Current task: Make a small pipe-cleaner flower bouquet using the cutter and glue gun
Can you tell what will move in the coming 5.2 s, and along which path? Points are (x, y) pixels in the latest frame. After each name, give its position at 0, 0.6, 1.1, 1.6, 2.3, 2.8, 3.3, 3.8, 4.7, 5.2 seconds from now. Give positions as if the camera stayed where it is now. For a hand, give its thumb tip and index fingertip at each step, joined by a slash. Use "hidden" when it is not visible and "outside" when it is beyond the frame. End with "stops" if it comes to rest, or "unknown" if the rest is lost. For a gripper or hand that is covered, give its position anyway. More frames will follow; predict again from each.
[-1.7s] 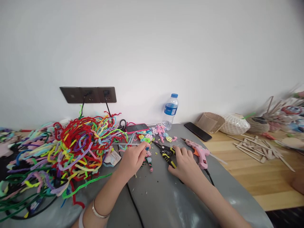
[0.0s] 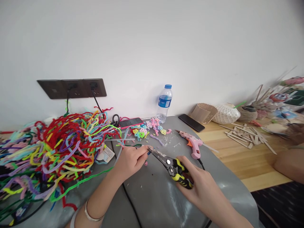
yellow and black cutter: (174, 168) (176, 164) (180, 169) (171, 173) (172, 172) (173, 174) (173, 173) (179, 171) (171, 174) (171, 175)
left hand: (145, 151)/(151, 151) (145, 148)/(149, 149) (144, 148)/(147, 150) (144, 150)/(148, 154) (146, 152)/(150, 160) (147, 153)/(144, 164) (149, 153)/(146, 163) (147, 151)/(149, 157) (146, 152)/(150, 156) (147, 152)/(147, 161)
right hand: (180, 179)/(174, 167) (181, 177)/(180, 166) (183, 179)/(170, 176) (178, 187)/(171, 169) (178, 184)/(172, 169) (178, 185)/(174, 176) (177, 187)/(174, 179) (180, 183)/(179, 174) (177, 188)/(171, 176) (176, 189)/(171, 177)

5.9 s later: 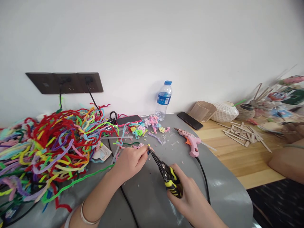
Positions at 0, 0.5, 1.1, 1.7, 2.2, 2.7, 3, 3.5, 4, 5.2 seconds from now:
yellow and black cutter: (169, 176) (177, 173) (172, 177) (174, 184) (169, 190) (172, 187) (172, 185) (181, 174) (168, 178) (168, 175)
left hand: (145, 151)/(147, 157) (144, 149)/(149, 150) (142, 148)/(147, 151) (146, 152)/(150, 154) (149, 150)/(151, 164) (148, 148)/(151, 154) (148, 147)/(151, 150) (147, 152)/(150, 152) (144, 150)/(148, 149) (145, 150)/(150, 149)
right hand: (170, 191)/(170, 183) (173, 186)/(171, 179) (179, 173)/(161, 181) (184, 193)/(160, 193) (179, 205)/(157, 199) (175, 199)/(159, 196) (175, 198)/(159, 193) (178, 180)/(168, 173) (167, 191)/(165, 181) (168, 189)/(167, 180)

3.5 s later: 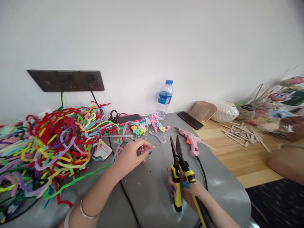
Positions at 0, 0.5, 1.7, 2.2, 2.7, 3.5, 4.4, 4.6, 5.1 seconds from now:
yellow and black cutter: (181, 172) (169, 176) (168, 174) (168, 175) (168, 175) (174, 175) (174, 185) (174, 181) (171, 180)
tiny pipe-cleaner piece: (153, 147) (150, 145) (150, 145) (150, 145) (149, 145) (148, 142) (146, 139) (126, 128) (108, 120)
left hand: (148, 151)/(151, 150) (145, 148)/(149, 147) (146, 149)/(151, 147) (146, 148)/(151, 148) (146, 148)/(150, 149) (143, 145)/(149, 144) (141, 142)/(146, 140) (120, 132)/(129, 129) (105, 123)/(110, 119)
right hand: (178, 178)/(169, 172) (168, 188)/(165, 179) (168, 186)/(168, 178) (168, 187)/(167, 177) (167, 186)/(165, 177) (178, 189)/(166, 183) (184, 193)/(166, 193) (183, 191)/(160, 182) (175, 194)/(156, 179)

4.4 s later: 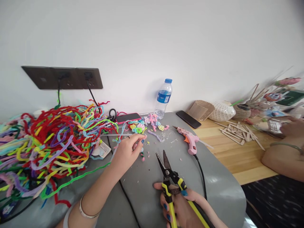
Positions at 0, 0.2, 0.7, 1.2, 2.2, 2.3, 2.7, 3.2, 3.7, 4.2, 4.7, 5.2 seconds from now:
yellow and black cutter: (172, 182) (173, 179) (170, 177) (169, 181) (165, 186) (165, 186) (165, 185) (157, 137) (147, 129) (152, 133) stops
pink glue gun: (190, 138) (190, 138) (190, 138) (190, 138) (190, 138) (190, 138) (190, 138) (190, 138) (190, 138) (189, 139) (192, 140) (186, 152)
tiny pipe-cleaner piece: (145, 137) (125, 127) (107, 118) (131, 127) hidden hidden hidden (129, 133) (129, 136) (130, 144) stops
left hand: (140, 140)/(145, 138) (119, 131)/(128, 127) (104, 122)/(109, 118) (127, 130)/(133, 126) (142, 159)/(142, 162) (142, 159)/(142, 161) (140, 161)/(141, 160) (130, 135)/(127, 133) (130, 140)/(129, 136) (128, 148)/(131, 145) (132, 151)/(133, 150) (130, 149)/(131, 147)
right hand: (183, 190)/(164, 190) (182, 189)/(159, 181) (173, 192)/(155, 178) (172, 203)/(159, 167) (177, 207)/(159, 168) (176, 206)/(158, 168) (176, 206)/(158, 168) (156, 145)/(157, 136) (149, 135)/(151, 127) (188, 149)/(197, 156) (191, 146)/(194, 153) (182, 158)/(177, 161)

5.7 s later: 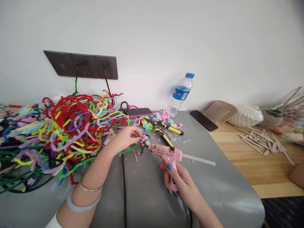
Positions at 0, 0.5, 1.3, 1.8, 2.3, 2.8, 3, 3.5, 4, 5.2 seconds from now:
pink glue gun: (168, 155) (165, 154) (164, 153) (165, 153) (165, 154) (188, 151) (213, 146) (209, 147) (209, 146) (207, 145)
tiny pipe-cleaner piece: (142, 137) hidden hidden hidden hidden hidden hidden hidden (147, 130) (149, 125)
left hand: (142, 139)/(141, 138) (142, 140)/(142, 139) (141, 140)/(142, 140) (141, 141)/(142, 140) (142, 140)/(144, 141) (141, 139)/(143, 139) (141, 139)/(142, 139) (144, 137)/(144, 136) (149, 133)/(145, 130) (149, 123)/(141, 126)
right hand: (167, 163)/(166, 176) (164, 161)/(166, 179) (163, 160)/(164, 176) (162, 161)/(166, 177) (163, 163)/(168, 179) (187, 158)/(177, 165) (212, 150)/(198, 154) (207, 153)/(203, 156) (205, 156)/(213, 158) (150, 127)/(150, 128)

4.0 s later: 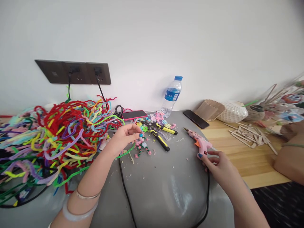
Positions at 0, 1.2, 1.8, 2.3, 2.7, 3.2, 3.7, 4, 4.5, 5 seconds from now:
tiny pipe-cleaner piece: (142, 132) (142, 127) (139, 129) (139, 141) stops
left hand: (143, 135)/(139, 132) (142, 126)/(135, 128) (137, 132)/(139, 128) (135, 142)/(138, 143) (136, 142)/(138, 144) (136, 143)/(138, 144) stops
right hand: (198, 153)/(205, 154) (143, 129)/(144, 130) (147, 137)/(145, 139) (145, 145)/(144, 148) (145, 146)/(144, 149) (146, 144)/(144, 146) (145, 146)/(144, 149) (145, 146)/(143, 149) (144, 146)/(143, 149) (147, 140)/(146, 142)

